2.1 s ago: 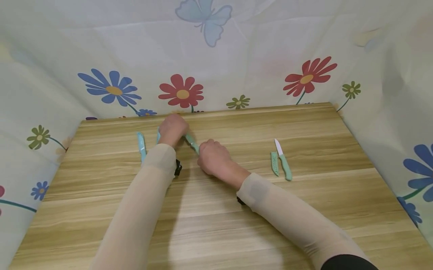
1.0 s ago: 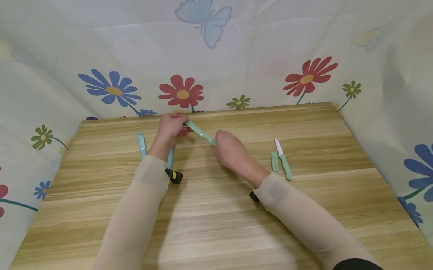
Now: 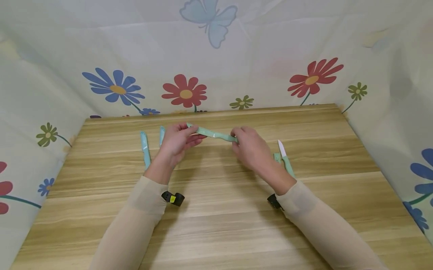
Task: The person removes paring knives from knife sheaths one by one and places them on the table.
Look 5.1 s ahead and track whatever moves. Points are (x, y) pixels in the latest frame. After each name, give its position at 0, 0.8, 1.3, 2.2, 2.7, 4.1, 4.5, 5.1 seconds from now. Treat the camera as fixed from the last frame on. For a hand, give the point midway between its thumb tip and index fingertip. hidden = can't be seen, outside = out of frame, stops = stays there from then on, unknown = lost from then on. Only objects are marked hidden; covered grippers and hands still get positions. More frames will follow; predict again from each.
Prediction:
green knife sheath: (202, 131) (206, 142) (207, 143) (205, 141) (204, 140) (211, 141) stops
left hand: (191, 127) (196, 138) (196, 140) (195, 137) (194, 134) (205, 140) stops

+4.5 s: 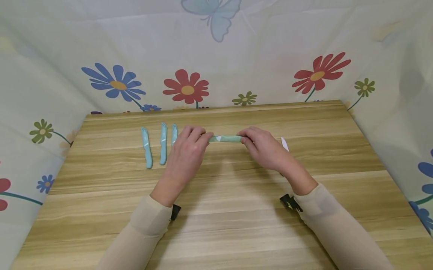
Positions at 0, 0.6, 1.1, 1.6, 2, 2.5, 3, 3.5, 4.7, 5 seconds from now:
right hand: (235, 139) (229, 140) (227, 144) (229, 145) (228, 146) (229, 146) (229, 146) stops

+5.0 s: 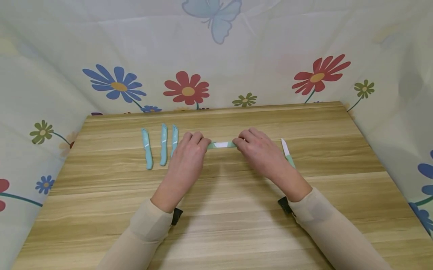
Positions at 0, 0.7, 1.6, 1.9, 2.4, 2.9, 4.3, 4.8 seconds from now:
green paring knife with white blade: (231, 145) (232, 144) (233, 144) (233, 143) (233, 143) (236, 142) (240, 138) (248, 140)
right hand: (232, 145) (233, 145) (234, 144) (234, 144) (234, 144) (237, 142) (240, 142) (246, 145)

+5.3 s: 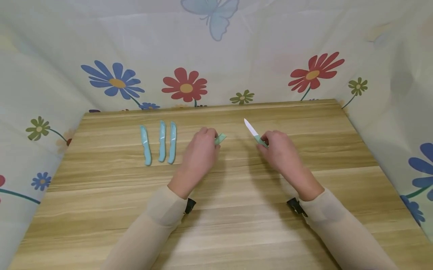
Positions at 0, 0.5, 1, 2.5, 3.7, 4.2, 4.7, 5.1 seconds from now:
green paring knife with white blade: (258, 138) (263, 143) (264, 147) (268, 156) stops
green knife sheath: (219, 140) (231, 141) (237, 144) (261, 151) hidden (261, 158) stops
left hand: (213, 143) (225, 144) (232, 146) (249, 150) (252, 152) (248, 149) (230, 142) (209, 137)
right hand: (254, 144) (260, 148) (260, 152) (265, 155) (267, 152) (262, 146) (248, 141) (235, 142)

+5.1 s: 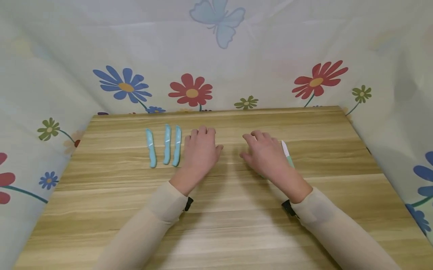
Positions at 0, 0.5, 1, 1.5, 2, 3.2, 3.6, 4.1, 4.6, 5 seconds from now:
blue paring knife in sheath: (177, 146) (177, 146) (177, 146) (178, 148) (185, 146) (192, 142) (193, 139) (197, 134) (202, 131) (206, 132)
left hand: (213, 141) (185, 133) (175, 129) (174, 128) (172, 127) (180, 127) (181, 127) (185, 123) (190, 117) (191, 119)
right hand: (239, 145) (225, 147) (215, 148) (212, 148) (205, 152) (192, 157) (196, 157) (201, 152) (208, 149) (214, 148)

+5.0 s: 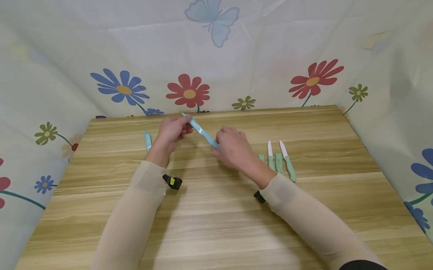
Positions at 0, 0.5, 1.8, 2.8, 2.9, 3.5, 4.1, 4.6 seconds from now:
blue paring knife in sheath: (202, 132) (208, 137) (222, 146) (222, 147) (222, 147) (222, 148) (222, 149) (224, 152)
left hand: (189, 120) (190, 127) (200, 145) (203, 141) (206, 142) (211, 149) stops
right hand: (211, 148) (221, 147) (236, 147) (236, 147) (236, 147) (236, 148) (234, 147) (226, 150)

